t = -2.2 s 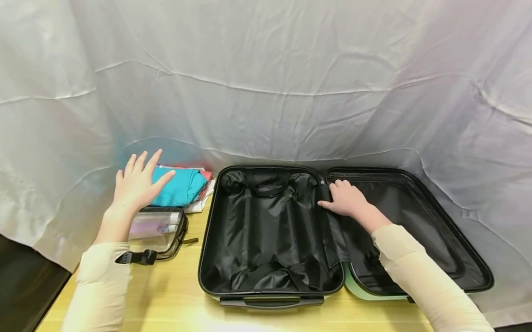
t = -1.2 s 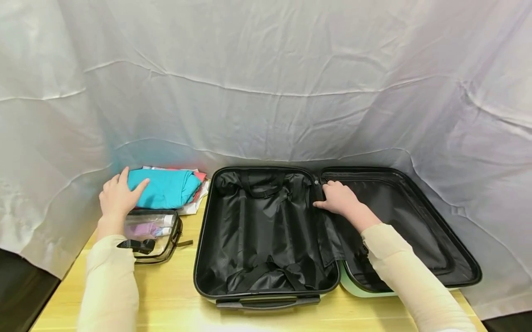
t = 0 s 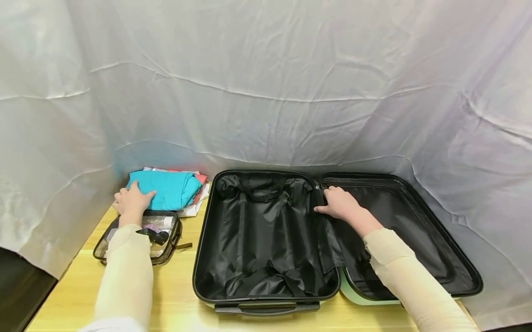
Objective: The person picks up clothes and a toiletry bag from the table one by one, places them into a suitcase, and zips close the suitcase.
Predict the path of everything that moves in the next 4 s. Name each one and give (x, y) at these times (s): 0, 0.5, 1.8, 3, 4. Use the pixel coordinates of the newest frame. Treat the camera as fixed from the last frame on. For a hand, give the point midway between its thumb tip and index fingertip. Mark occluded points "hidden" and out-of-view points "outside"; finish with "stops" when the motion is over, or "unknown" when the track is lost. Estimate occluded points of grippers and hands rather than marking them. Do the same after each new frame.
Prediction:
folded turquoise garment: (165, 190) (164, 190) (169, 189) (166, 181) (176, 164)
left hand: (146, 185) (144, 186) (155, 179) (147, 170) (160, 148)

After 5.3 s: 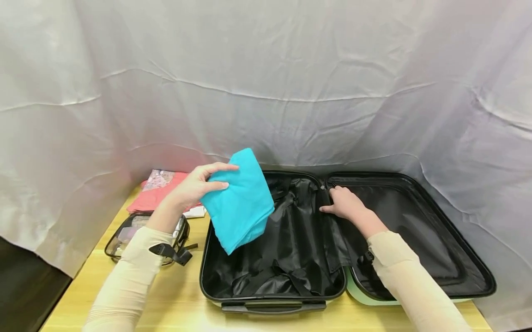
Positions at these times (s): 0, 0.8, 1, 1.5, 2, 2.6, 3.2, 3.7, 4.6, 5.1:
folded turquoise garment: (239, 202) (245, 232) stops
left hand: (236, 176) (251, 210) (249, 212) (250, 212) (251, 206) (251, 204) (246, 217) (224, 203) (183, 171) (157, 159)

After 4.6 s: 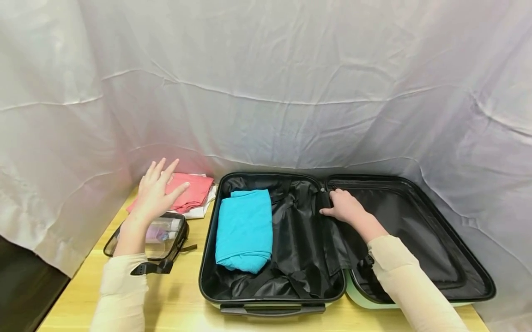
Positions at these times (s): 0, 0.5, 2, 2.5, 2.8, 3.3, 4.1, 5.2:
left hand: (184, 172) (158, 160) (140, 173) (143, 179) (151, 187) (153, 185) (148, 187) (163, 184)

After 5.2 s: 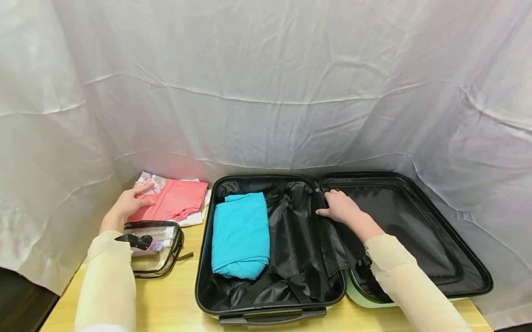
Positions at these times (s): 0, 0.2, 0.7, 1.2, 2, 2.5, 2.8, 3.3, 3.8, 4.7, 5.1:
left hand: (156, 191) (157, 195) (153, 196) (154, 197) (157, 179) (156, 183) (153, 186) (165, 191) (170, 193) (175, 195) (159, 193)

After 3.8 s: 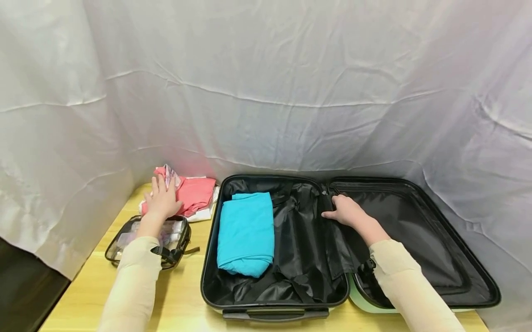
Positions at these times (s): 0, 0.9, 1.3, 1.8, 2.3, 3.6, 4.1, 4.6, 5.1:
left hand: (179, 189) (184, 191) (169, 188) (166, 191) (166, 182) (180, 185) (175, 191) (170, 183) (171, 174)

